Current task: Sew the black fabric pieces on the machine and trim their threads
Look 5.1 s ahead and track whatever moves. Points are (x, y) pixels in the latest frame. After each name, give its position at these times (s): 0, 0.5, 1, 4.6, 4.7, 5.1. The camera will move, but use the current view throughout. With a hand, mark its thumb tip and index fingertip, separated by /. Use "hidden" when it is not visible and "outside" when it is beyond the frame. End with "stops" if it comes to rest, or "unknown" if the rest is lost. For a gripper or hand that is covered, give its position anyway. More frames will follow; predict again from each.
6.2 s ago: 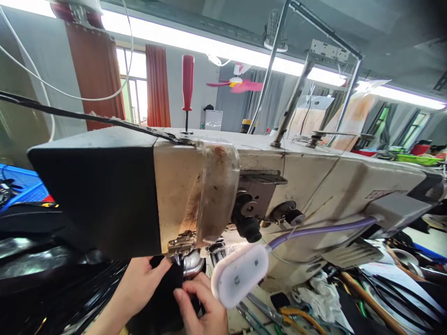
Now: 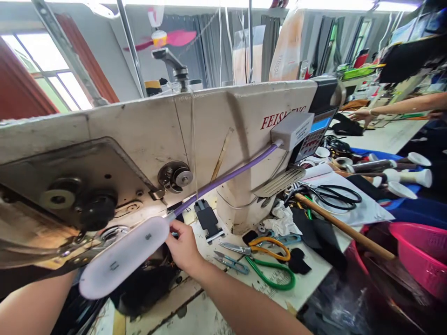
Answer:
black fabric piece: (143, 288) (140, 291) (133, 285) (137, 285) stops

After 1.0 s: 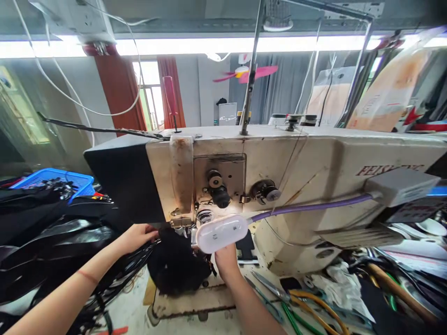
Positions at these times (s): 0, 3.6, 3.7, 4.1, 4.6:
left hand: (160, 231)/(160, 231) (158, 244)/(162, 245) (150, 257)/(155, 249) (140, 270)/(144, 272) (169, 249)/(170, 251)

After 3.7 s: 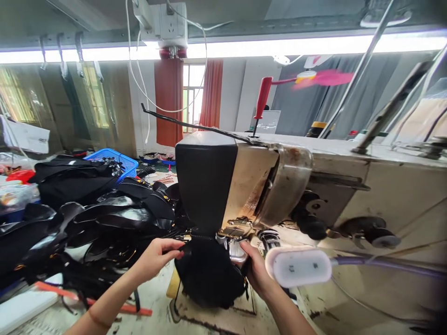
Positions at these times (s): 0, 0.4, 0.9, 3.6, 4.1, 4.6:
left hand: (184, 252)/(188, 245) (175, 262)/(177, 265) (207, 252)/(207, 254) (223, 247)/(228, 241) unknown

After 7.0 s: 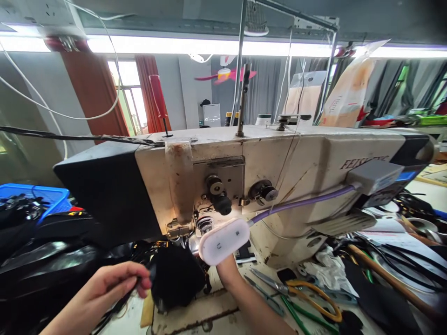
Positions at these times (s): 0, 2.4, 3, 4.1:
black fabric piece: (175, 276) (185, 271) (181, 272) (184, 264)
left hand: (143, 272)/(153, 269) (182, 243)/(178, 234) (179, 248)/(178, 243) (184, 250)/(179, 239)
right hand: (208, 238)/(202, 238) (201, 256)/(191, 248) (201, 273)/(197, 265) (208, 234)/(206, 243)

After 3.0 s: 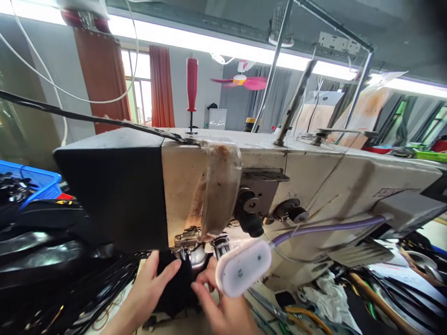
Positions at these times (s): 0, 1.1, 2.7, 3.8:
black fabric piece: (176, 288) (179, 278) (173, 294) (174, 290)
right hand: (198, 293)/(194, 281) (209, 246)/(205, 255) (208, 281)/(190, 275) (193, 284)/(185, 281)

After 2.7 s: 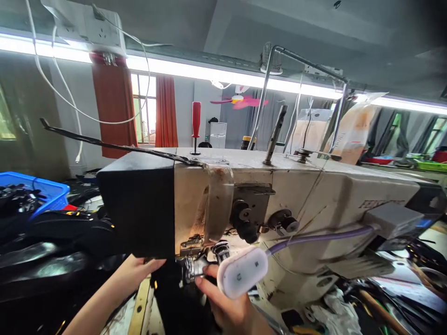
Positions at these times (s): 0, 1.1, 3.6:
right hand: (211, 288)/(194, 281) (197, 291)/(189, 289) (200, 296)/(192, 291)

